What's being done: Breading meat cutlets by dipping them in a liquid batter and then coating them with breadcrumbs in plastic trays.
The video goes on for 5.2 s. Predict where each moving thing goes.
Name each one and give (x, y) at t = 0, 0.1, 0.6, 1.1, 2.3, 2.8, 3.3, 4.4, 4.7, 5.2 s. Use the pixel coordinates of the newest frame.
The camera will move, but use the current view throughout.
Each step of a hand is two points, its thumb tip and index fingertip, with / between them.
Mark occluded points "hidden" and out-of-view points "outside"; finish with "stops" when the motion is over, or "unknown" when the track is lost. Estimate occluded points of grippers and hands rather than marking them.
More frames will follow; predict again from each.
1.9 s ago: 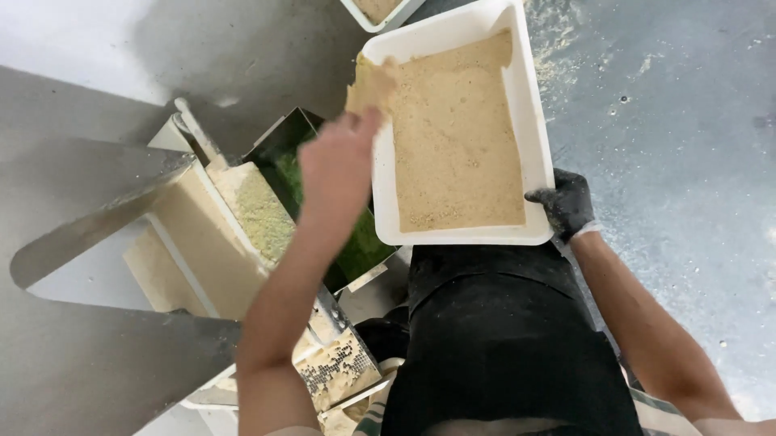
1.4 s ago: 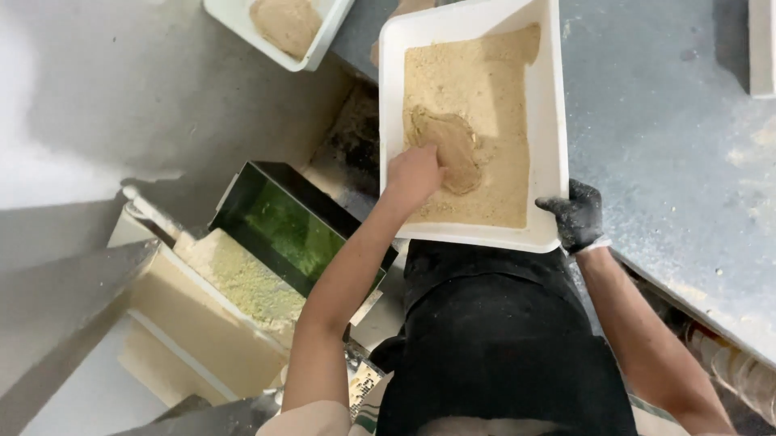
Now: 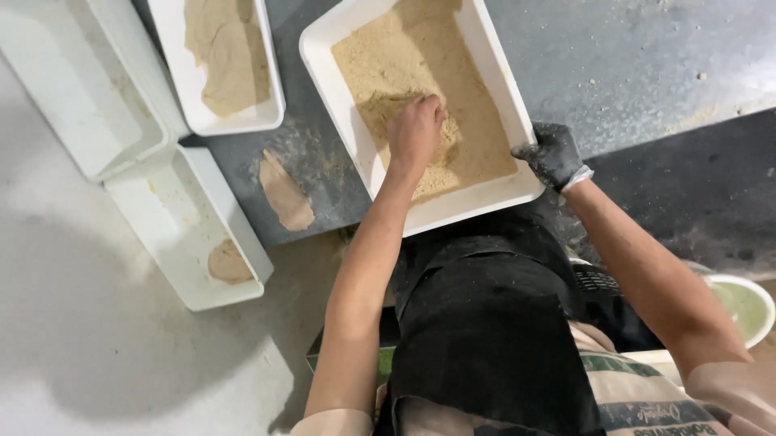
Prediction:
large white plastic tray of breadcrumbs: (422, 99) (423, 102) (398, 124) (398, 124) (404, 107) (400, 114) (406, 105) (404, 116) (405, 118) (411, 111)
flat meat cutlet: (418, 128) (419, 132) (404, 139) (404, 139) hidden hidden hidden (434, 126) (451, 100) (405, 115)
left hand: (441, 116)/(436, 117) (436, 119)/(434, 122) (363, 157)/(366, 143) (335, 200)/(324, 176) (380, 212)/(359, 184) stops
right hand: (514, 151)/(518, 136) (513, 151)/(517, 138) (499, 158)/(507, 146) (474, 140)/(477, 127) (384, 168)/(370, 127) (375, 161)/(353, 137) (384, 157)/(368, 115) (417, 109)/(439, 92) (450, 79)/(461, 62) (420, 211)/(414, 192)

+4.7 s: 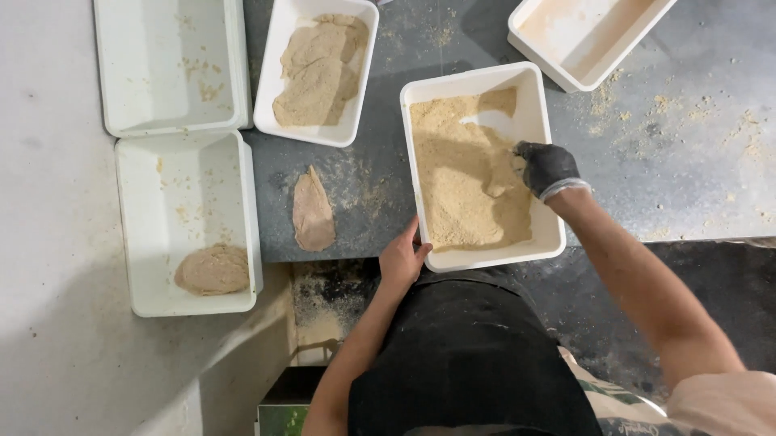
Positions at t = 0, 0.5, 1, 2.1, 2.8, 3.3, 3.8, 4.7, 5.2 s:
flat meat cutlet: (503, 170) (467, 170) (467, 170) hidden hidden (497, 179) (448, 101) (317, 102) (317, 102)
left hand: (434, 242)/(417, 215) (436, 243)/(419, 215) (435, 239)/(414, 217) (433, 238)/(413, 216) (433, 240)/(410, 219) (359, 273)/(353, 267) (300, 253)/(298, 251) (319, 232)/(316, 244) (333, 228)/(331, 234)
right hand: (516, 151)/(525, 143) (470, 247)/(464, 232) (510, 146)/(519, 126) (455, 186)/(449, 155) (473, 179)/(488, 149) (494, 181)/(509, 169) (448, 85)/(443, 75) (481, 217)/(473, 204) (516, 221)/(508, 210)

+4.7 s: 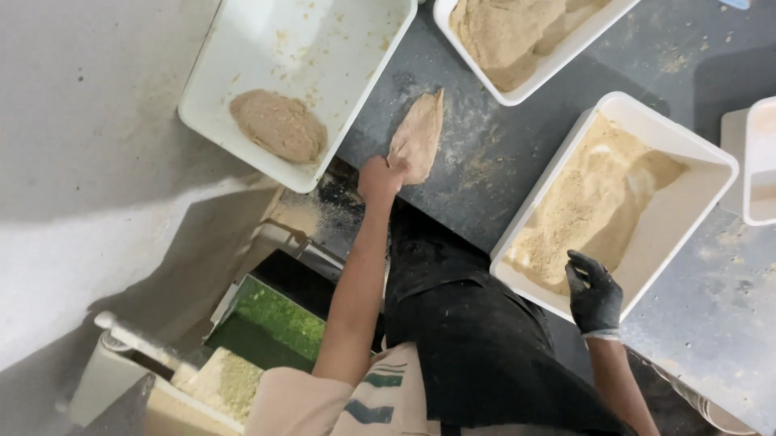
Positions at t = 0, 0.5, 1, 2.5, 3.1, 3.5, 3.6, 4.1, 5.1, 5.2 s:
large white plastic tray of breadcrumbs: (610, 210) (610, 210) (610, 210) (610, 210) (577, 203) (498, 228) (455, 253) (433, 274) (388, 280) (394, 282)
flat meat cutlet: (417, 138) (418, 137) (366, 289) (318, 337) (310, 371) (312, 397) (321, 387) (335, 383) (321, 390) (319, 393)
left hand: (406, 165)/(393, 173) (420, 170)/(411, 172) (349, 304)/(345, 301) (306, 356)/(303, 342) (293, 397)/(291, 388) (295, 422)/(299, 416) (308, 409)/(307, 403) (324, 402)/(319, 396) (310, 416)/(307, 411) (307, 417)/(303, 412)
right hand: (568, 266)/(572, 251) (597, 293)/(602, 281) (599, 303)/(596, 297) (654, 264)/(640, 262) (613, 267)/(649, 274) (573, 282)/(575, 268) (541, 288)/(536, 268) (511, 297)/(504, 272) (483, 302)/(472, 277) (479, 306)/(470, 282)

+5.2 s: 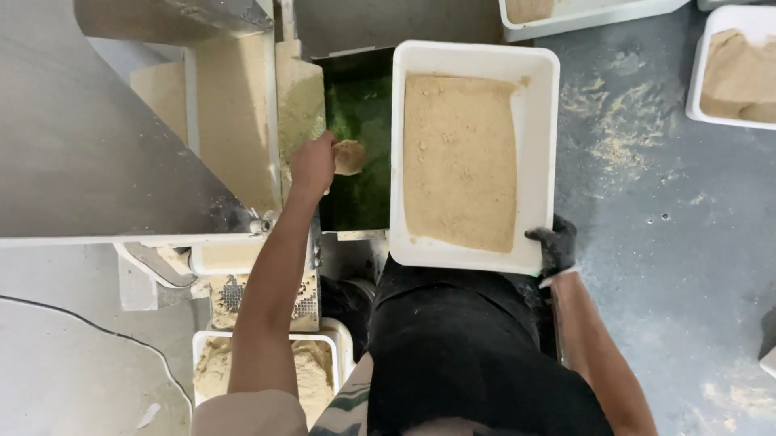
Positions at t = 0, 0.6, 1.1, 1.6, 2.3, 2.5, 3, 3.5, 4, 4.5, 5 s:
large white plastic tray of breadcrumbs: (473, 157) (464, 157) (491, 144) (589, 189) (726, 264) (682, 269) (682, 269) (682, 269) (664, 273) stops
flat meat cutlet: (348, 157) (344, 138) (491, 159) (579, 201) (685, 278) (685, 278) (685, 278) (685, 278) (685, 278) hidden hidden
left hand: (335, 149)/(333, 146) (331, 126)/(327, 125) (479, 220)/(487, 199) (579, 215)/(607, 200) (656, 213)/(649, 187) (671, 208)/(709, 182) (685, 181)/(723, 166) (672, 200)/(675, 177) (674, 196)/(672, 170) (673, 194)/(672, 168) (669, 193)/(664, 169)
right hand: (516, 231)/(527, 210) (511, 229)/(522, 207) (527, 235)/(541, 216) (576, 291)/(594, 283) (699, 352)/(749, 361) (618, 316)/(662, 329) (627, 272)/(640, 286) (669, 208)/(676, 198) (746, 193)/(754, 183) (677, 234)/(715, 227) (680, 229)/(710, 221)

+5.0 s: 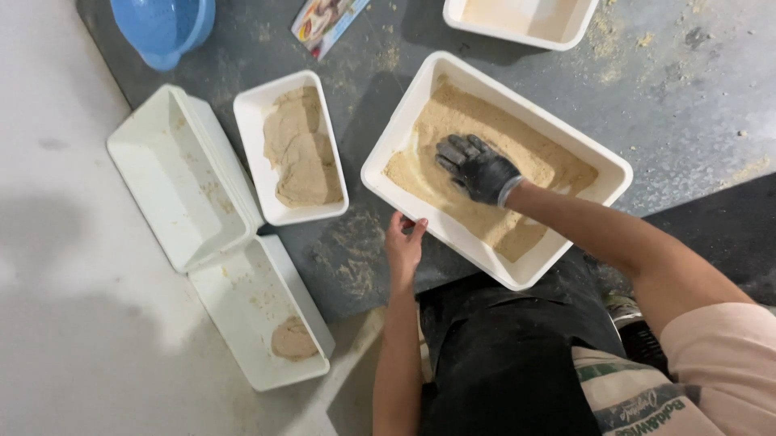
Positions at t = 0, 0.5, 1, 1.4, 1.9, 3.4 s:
right hand: (454, 180)/(437, 159) (415, 174)/(411, 148) (470, 201)/(451, 178) (483, 202)/(459, 176) (483, 195)/(463, 166) (458, 193)/(448, 157)

